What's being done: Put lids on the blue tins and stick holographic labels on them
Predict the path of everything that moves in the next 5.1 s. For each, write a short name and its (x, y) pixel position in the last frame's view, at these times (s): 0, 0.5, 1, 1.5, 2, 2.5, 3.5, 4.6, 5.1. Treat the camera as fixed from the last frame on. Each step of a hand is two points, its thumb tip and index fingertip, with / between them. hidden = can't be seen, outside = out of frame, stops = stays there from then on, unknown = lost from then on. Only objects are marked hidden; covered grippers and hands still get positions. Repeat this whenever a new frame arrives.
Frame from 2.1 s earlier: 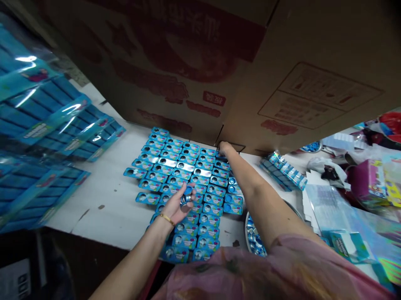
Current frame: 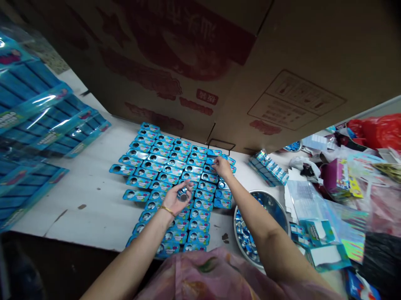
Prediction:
handful of blue round lids: (183, 193) (178, 191) (183, 194) (189, 198) (181, 197) (178, 199) (170, 210) (162, 217) (160, 223)
left hand: (186, 184)/(189, 180) (177, 182)/(179, 178) unknown
right hand: (211, 166)/(210, 164) (205, 170)/(206, 161) (190, 190)/(189, 185) (196, 195)/(191, 190) (207, 174)/(205, 166) unknown

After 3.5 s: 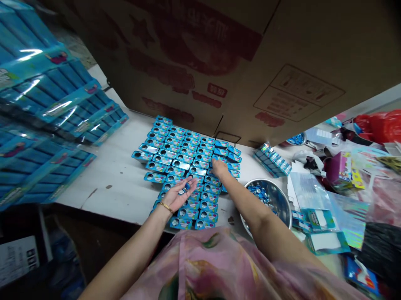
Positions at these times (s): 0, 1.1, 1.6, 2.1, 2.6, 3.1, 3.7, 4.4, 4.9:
handful of blue round lids: (184, 188) (178, 194) (175, 199) (175, 199) hidden hidden hidden hidden hidden
handful of blue round lids: hidden hidden hidden hidden hidden hidden hidden (267, 210) (256, 208)
left hand: (187, 183)/(191, 177) (179, 182)/(187, 181) (181, 187)/(187, 187) (178, 184)/(187, 186) (179, 184)/(185, 186) (184, 195)/(189, 193) (264, 223)/(262, 207) (271, 209)/(268, 202) unknown
right hand: (210, 172)/(211, 164) (204, 179)/(207, 172) (204, 188)/(204, 186) (206, 186)/(209, 177) (206, 194)/(206, 191) (204, 195)/(206, 186) (254, 229)/(258, 202) (270, 215)/(266, 204) (273, 216)/(269, 206)

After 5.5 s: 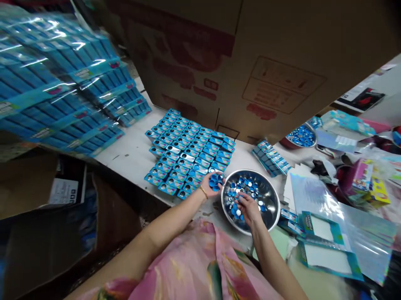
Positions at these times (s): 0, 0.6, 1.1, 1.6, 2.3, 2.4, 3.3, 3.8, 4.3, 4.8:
handful of blue round lids: (216, 181) (148, 173) (154, 175) (165, 176) (161, 173) (160, 173) (157, 176) stops
left hand: (216, 172)/(218, 173) (151, 165)/(153, 164) (157, 166)/(160, 166) (168, 169)/(170, 170) (167, 166)/(169, 166) (166, 166)/(167, 166) (162, 169)/(165, 168) (160, 171)/(162, 170) stops
right hand: (237, 197)/(238, 193) (190, 179)/(194, 173) (162, 171)/(162, 167) (176, 174)/(174, 172) (189, 181)/(191, 176) (190, 187)/(191, 181) (195, 183)/(196, 183) (196, 181)/(196, 182) (193, 182)/(192, 179) (186, 187)/(186, 185)

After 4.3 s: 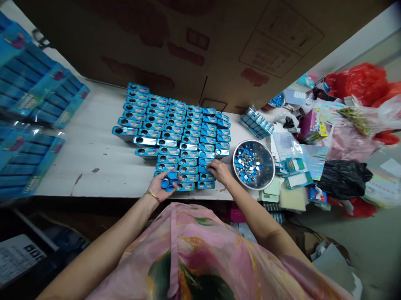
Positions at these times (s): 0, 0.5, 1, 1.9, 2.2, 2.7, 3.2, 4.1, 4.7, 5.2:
handful of blue round lids: (170, 180) (168, 181) (171, 177) (171, 178) (170, 180) (172, 184) (155, 184) (162, 184) (153, 181) (155, 181)
left hand: (171, 172)/(173, 171) (170, 173)/(172, 171) (173, 169)/(175, 167) (173, 168)/(175, 167) (172, 170)/(174, 169) (175, 172)/(176, 172) (155, 174)/(158, 172) (164, 173)/(167, 172) (155, 172)/(158, 169) (157, 172)/(161, 170)
right hand: (208, 169)/(205, 167) (204, 176)/(203, 174) (205, 174)/(203, 167) (203, 182)/(202, 180) (203, 181)/(201, 175) (174, 173)/(170, 175) (185, 177)/(184, 169) (171, 182)/(164, 177) (185, 168)/(185, 163) (177, 167)/(178, 162)

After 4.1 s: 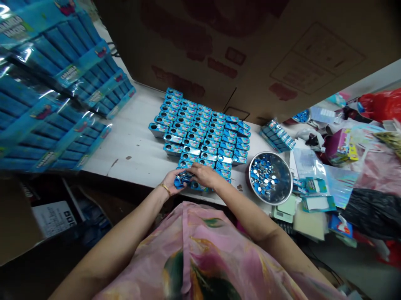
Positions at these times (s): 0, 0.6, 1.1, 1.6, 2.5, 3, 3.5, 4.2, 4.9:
handful of blue round lids: (183, 179) (176, 175) (178, 175) (176, 174) (175, 176) (178, 181) (173, 189) (174, 176) (170, 176)
left hand: (185, 170)/(188, 169) (178, 167)/(182, 165) (180, 167)/(184, 166) (178, 167)/(180, 165) (178, 168)/(180, 168) (181, 173)/(183, 172) (176, 179)/(178, 178) (177, 168)/(179, 167) (173, 166)/(173, 166)
right hand: (191, 179)/(185, 173) (204, 169)/(204, 164) (197, 166)/(199, 162) (205, 161)/(203, 157) stops

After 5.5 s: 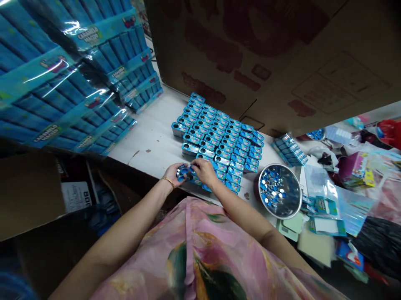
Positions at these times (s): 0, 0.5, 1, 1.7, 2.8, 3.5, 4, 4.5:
handful of blue round lids: (183, 172) (171, 173) (182, 171) (175, 172) (182, 169) (195, 168) stops
left hand: (184, 165)/(184, 165) (173, 165)/(174, 166) (182, 161)/(182, 162) (173, 160)/(180, 162) (182, 156)/(187, 158) (199, 159)/(204, 160) (196, 158)/(201, 157) (195, 158)/(200, 157)
right hand: (192, 168)/(188, 168) (190, 175)/(189, 168) (184, 166)/(182, 164) (191, 168)/(192, 162) (187, 160)/(188, 158) (216, 156)/(216, 158) unknown

